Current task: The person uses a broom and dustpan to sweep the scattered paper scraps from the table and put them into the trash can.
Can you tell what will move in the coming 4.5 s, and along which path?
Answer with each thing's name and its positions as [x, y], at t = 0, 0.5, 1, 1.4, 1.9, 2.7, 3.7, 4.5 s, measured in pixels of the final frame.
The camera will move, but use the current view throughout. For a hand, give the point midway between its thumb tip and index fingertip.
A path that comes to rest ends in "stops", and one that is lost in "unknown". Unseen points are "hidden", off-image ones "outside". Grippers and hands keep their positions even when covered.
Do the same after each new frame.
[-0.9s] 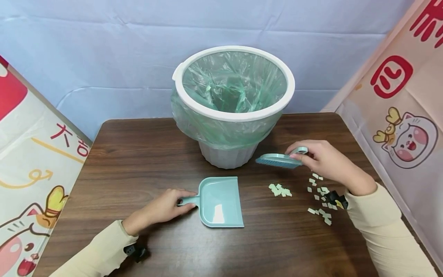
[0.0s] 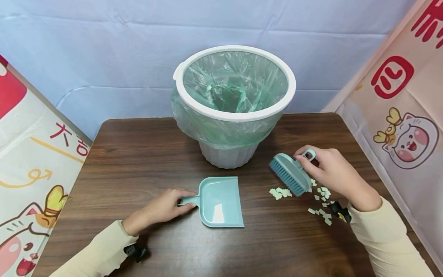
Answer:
small teal hand broom: [292, 172] [294, 183] [284, 187] [271, 187] [259, 189] [244, 193] [234, 191] [255, 182]
small pile of pale green paper scraps: [280, 193] [280, 193] [276, 194] hidden hidden hidden [228, 205] [221, 207]
right hand: [300, 159] [296, 170] [284, 177] [274, 184] [259, 185] [243, 186] [238, 184] [265, 166]

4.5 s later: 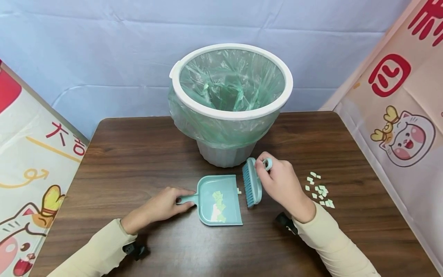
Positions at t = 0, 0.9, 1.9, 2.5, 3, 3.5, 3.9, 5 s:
small teal hand broom: [253, 181] [245, 188] [252, 185] [240, 189] [248, 184] [238, 192] [244, 185] [294, 186]
right hand: [262, 165] [254, 172] [259, 168] [251, 173] [259, 168] [247, 178] [257, 170] [306, 165]

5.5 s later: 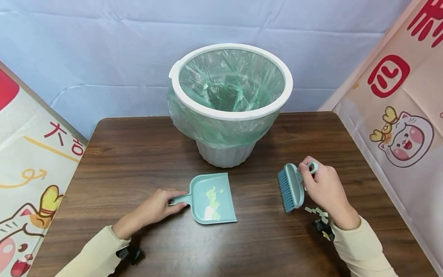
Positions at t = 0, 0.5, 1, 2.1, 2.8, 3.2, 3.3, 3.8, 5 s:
light teal dustpan: [210, 199] [198, 194] [182, 182] [140, 140] [124, 118] [113, 99] [110, 94] [115, 72] [178, 44]
small pile of pale green paper scraps: [212, 204] [203, 199] [186, 185] [146, 144] [131, 123] [122, 103] [120, 98] [124, 77] [180, 51]
left hand: [193, 199] [180, 195] [162, 186] [118, 150] [97, 129] [85, 111] [82, 106] [80, 81] [149, 49]

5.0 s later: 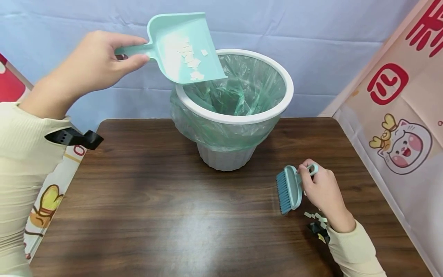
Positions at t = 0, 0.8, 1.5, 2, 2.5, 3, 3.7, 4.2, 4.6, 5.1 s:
light teal dustpan: [182, 48] [215, 50] [218, 39] [194, 29] [162, 37] [132, 72] [113, 130] [128, 159] [142, 175] [167, 188]
small pile of pale green paper scraps: [184, 55] [211, 80] hidden hidden hidden hidden hidden hidden hidden hidden
left hand: [154, 53] [186, 50] [184, 39] [155, 30] [121, 44] [91, 73] [78, 129] [100, 159] [118, 172] [147, 185]

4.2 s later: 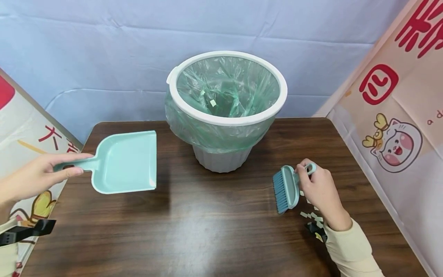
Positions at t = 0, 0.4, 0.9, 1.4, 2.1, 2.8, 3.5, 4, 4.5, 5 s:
light teal dustpan: [123, 162] [137, 178] [163, 191] [182, 202] [195, 205] [202, 204] stops
small teal hand broom: [288, 188] [288, 188] [287, 188] [288, 188] [287, 187] [287, 186] [304, 168] [325, 171] [314, 175] [301, 177]
scattered pale green paper scraps: [311, 215] [311, 215] [311, 215] [311, 215] [311, 215] [311, 215] [311, 215] [311, 215] [308, 201] [302, 202]
left hand: [94, 163] [113, 176] [142, 188] [163, 197] [177, 202] [185, 202] stops
right hand: [301, 169] [301, 169] [301, 168] [302, 168] [301, 169] [301, 168] [320, 154] [329, 156] [318, 161] [306, 161]

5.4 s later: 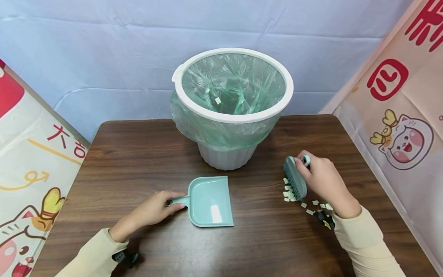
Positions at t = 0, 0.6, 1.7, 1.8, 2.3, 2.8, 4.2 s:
small teal hand broom: [296, 178] [287, 176] [278, 182] [285, 179] [329, 181] [345, 199] [290, 185]
scattered pale green paper scraps: [298, 199] [295, 204] [295, 204] [295, 204] [295, 204] [295, 204] [272, 196]
right hand: [301, 162] [297, 162] [295, 179] [301, 175] [339, 164] [346, 181] [297, 168]

